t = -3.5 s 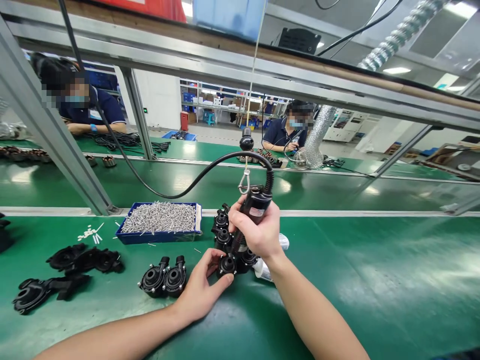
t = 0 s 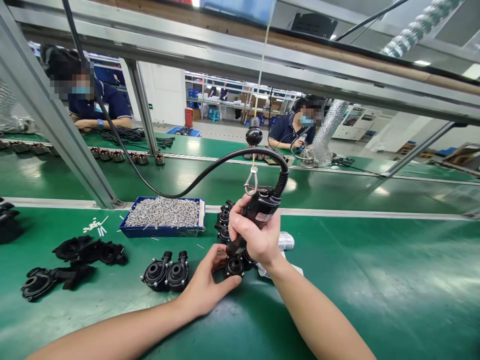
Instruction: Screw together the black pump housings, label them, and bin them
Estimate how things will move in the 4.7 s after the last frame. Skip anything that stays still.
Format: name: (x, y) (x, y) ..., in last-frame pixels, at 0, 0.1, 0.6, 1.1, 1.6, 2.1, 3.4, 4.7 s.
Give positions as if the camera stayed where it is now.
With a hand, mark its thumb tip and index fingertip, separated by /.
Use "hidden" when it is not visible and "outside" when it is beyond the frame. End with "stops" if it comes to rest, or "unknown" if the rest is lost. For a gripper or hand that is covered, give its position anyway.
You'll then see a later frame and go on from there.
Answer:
black electric screwdriver: (255, 217) (250, 216) (246, 218) (267, 219) (261, 220) (254, 222) (289, 213) (254, 212)
black pump housing: (234, 266) (234, 265) (234, 266) (229, 260) (230, 260) (228, 260) (245, 266) (245, 266)
black pump housing: (178, 274) (178, 274) (178, 274) (178, 274) (178, 274) (178, 274) (187, 263) (225, 261)
left hand: (240, 277)/(231, 254) (241, 277)/(229, 254) (243, 278)/(227, 256) (234, 266)/(226, 252) (234, 266)/(227, 253) (234, 266)/(228, 253) (190, 278)/(212, 256) (232, 266)/(224, 259)
right hand: (231, 215)/(240, 209) (227, 216)/(236, 211) (223, 215)/(233, 212) (249, 217)/(257, 207) (242, 220)/(250, 210) (232, 228)/(241, 216) (265, 209)/(278, 207) (235, 209)/(244, 206)

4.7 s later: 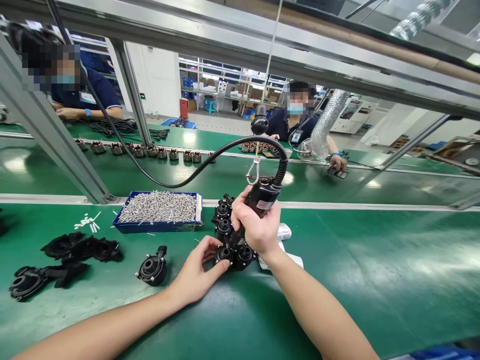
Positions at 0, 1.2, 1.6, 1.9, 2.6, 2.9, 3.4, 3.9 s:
black electric screwdriver: (253, 207) (255, 223) (247, 228) (244, 230) (260, 213) (250, 212) (241, 213) (275, 211)
black pump housing: (223, 256) (218, 264) (219, 264) (218, 266) (227, 266) (227, 265) (226, 263) (220, 260)
left hand: (230, 261)/(222, 253) (234, 270)/(231, 251) (236, 269)/(229, 254) (236, 269)/(228, 255) (237, 274)/(231, 252) (237, 274)/(227, 250) (238, 275)/(226, 251) (230, 265)/(222, 246)
right hand: (234, 203)/(243, 201) (227, 221)/(238, 216) (219, 227)/(231, 222) (217, 233)/(226, 225) (240, 206)/(252, 202) (228, 207)/(239, 202) (218, 207)/(229, 206) (249, 202)/(261, 202)

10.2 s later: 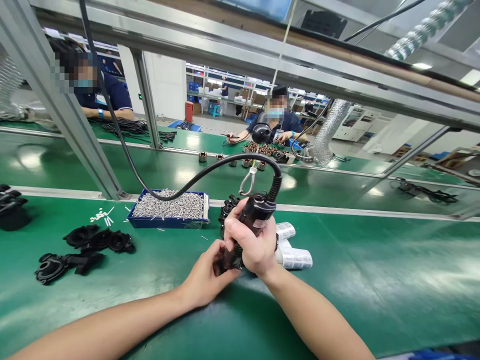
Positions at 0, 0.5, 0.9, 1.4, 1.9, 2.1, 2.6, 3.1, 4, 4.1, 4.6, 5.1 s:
black electric screwdriver: (249, 224) (263, 211) (249, 210) (250, 215) (272, 218) (275, 218) (258, 216) (261, 224) (287, 186) (269, 187) stops
black pump housing: (227, 263) (233, 262) (233, 261) (233, 261) (225, 251) (226, 252) (225, 250) (223, 251) (223, 243) (224, 244) (224, 244) hidden
curled strip of white labels: (293, 253) (293, 253) (293, 253) (293, 253) (293, 253) (293, 253) (293, 253) (293, 253) (293, 253) (293, 253) (297, 252) (312, 233)
left hand: (242, 270)/(233, 255) (240, 272)/(232, 255) (242, 273)/(231, 250) (243, 275)/(231, 253) (231, 256)/(226, 244) (232, 257)/(226, 246) (233, 255)/(224, 246) (233, 255)/(223, 247) (227, 249)/(222, 236) (227, 250)/(222, 237) (250, 257)/(253, 250) (298, 231)/(301, 221)
right hand: (226, 220)/(235, 220) (243, 203)/(254, 203) (228, 203)/(239, 206) (228, 205)/(236, 210) (250, 207)/(259, 211) (248, 210)/(259, 211) (241, 210)/(250, 215) (234, 214)/(242, 214) (265, 183)/(273, 176) (269, 191)/(276, 183) (305, 270)/(300, 248) (315, 227)/(310, 225)

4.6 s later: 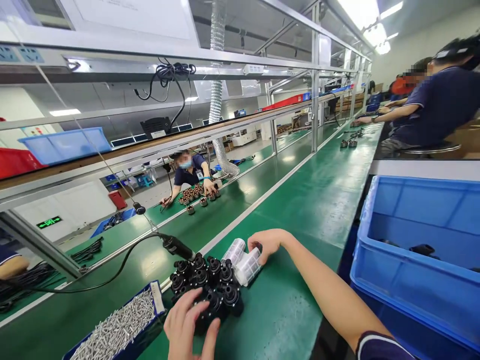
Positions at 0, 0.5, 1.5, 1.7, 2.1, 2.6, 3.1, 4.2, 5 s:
curled strip of white labels: (245, 263) (235, 244) (233, 244) (233, 244) (233, 243) (235, 243) (232, 245) (238, 248) (241, 253)
left hand: (209, 311)/(207, 302) (235, 246)/(234, 236) (232, 235)/(232, 233) (232, 234)/(232, 232) (231, 234)/(231, 232) (230, 235)/(223, 222) (230, 235)/(223, 220) (231, 249)/(224, 223) unknown
right hand: (263, 269)/(254, 253) (239, 235)/(242, 233) (237, 226)/(241, 229) (236, 226)/(241, 230) (239, 224)/(240, 224) (237, 227)/(237, 213) (235, 233)/(233, 216) (234, 243)/(225, 234) unknown

